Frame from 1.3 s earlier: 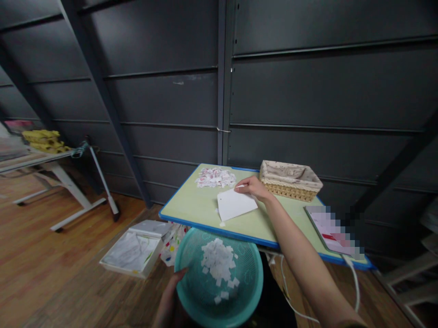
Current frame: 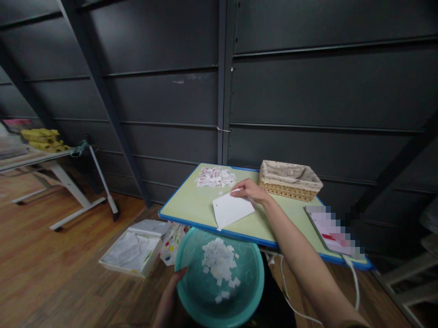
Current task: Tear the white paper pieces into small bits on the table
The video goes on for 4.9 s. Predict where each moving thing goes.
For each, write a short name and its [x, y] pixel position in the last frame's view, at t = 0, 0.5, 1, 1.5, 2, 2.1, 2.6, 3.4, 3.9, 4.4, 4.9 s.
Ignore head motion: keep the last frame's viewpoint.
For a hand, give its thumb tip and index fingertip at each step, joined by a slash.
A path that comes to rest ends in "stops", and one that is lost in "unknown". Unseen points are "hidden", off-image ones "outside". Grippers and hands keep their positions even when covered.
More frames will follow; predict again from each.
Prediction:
white plastic scraper card: [232, 210] [237, 186] [234, 189] [239, 196] [237, 194] [233, 197] [238, 195] [232, 204] [234, 196] [229, 209] [236, 186]
small white paper scrap: [218, 210] [218, 210] [218, 210] [218, 210] [218, 210] [218, 210] [218, 210] [216, 220] hidden hidden hidden
right hand: [233, 195]/[232, 195] [244, 177]/[242, 178] [241, 179]/[239, 179] [241, 183]/[239, 185] [239, 184]/[237, 184] [238, 184]/[236, 185] [239, 185]/[237, 186] [234, 189]/[233, 190] [237, 186]/[236, 186] [231, 192]/[230, 192] [244, 177]/[242, 178]

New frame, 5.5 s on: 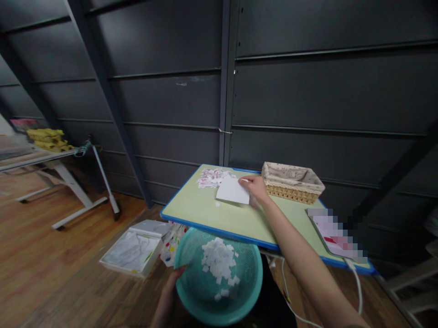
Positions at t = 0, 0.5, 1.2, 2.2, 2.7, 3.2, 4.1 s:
white plastic scraper card: [233, 190] [236, 194] [234, 195] [236, 198] [229, 197] [233, 198] [241, 198]
right hand: [241, 182]/[239, 182] [241, 184]/[239, 184] [240, 185]/[238, 185] [245, 188]/[241, 189] [235, 190]/[231, 188] [241, 192]/[236, 192] [250, 196]/[246, 195]

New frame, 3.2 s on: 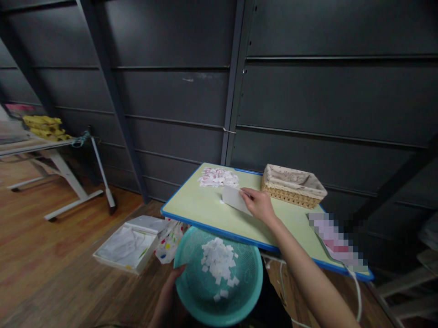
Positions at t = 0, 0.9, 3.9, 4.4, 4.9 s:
white plastic scraper card: [235, 199] [243, 198] [248, 188] [248, 192] [250, 201]
right hand: [243, 193]/[238, 193] [253, 197]/[248, 196] [255, 179]/[251, 179] [254, 182]/[250, 184] [258, 191]/[254, 193]

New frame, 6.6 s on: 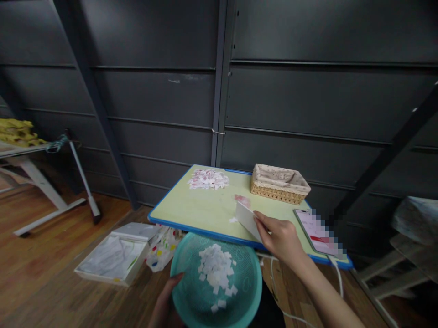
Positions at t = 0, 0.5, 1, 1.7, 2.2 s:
white plastic scraper card: [248, 220] [237, 218] [245, 215] [245, 218] [235, 236]
right hand: [259, 220]/[252, 213] [251, 220]/[244, 213] [256, 208]/[251, 204] [257, 218]/[251, 214] [255, 239]/[243, 234]

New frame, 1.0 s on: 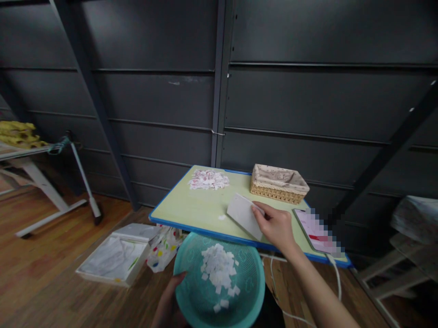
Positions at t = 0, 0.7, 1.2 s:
white plastic scraper card: [244, 215] [244, 218] [234, 236]
left hand: [191, 273]/[196, 261] [194, 275]/[188, 261] [192, 267]/[193, 260]
right hand: [255, 208]/[250, 204] [256, 218]/[249, 213] [253, 238]/[242, 233]

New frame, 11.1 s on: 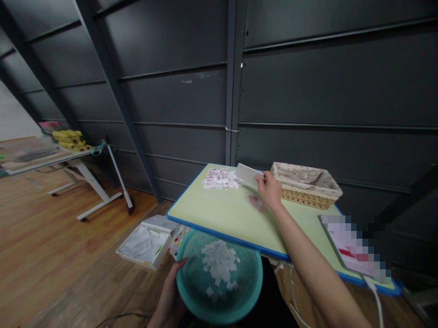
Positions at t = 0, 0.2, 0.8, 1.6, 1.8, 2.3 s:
white plastic scraper card: [249, 177] [246, 181] [243, 182] [244, 185] [247, 188] [243, 189]
right hand: [258, 178]/[258, 176] [255, 180]/[255, 179] [251, 182]/[251, 181] [253, 182]/[253, 183] [254, 184]/[255, 184] [250, 186]/[250, 186]

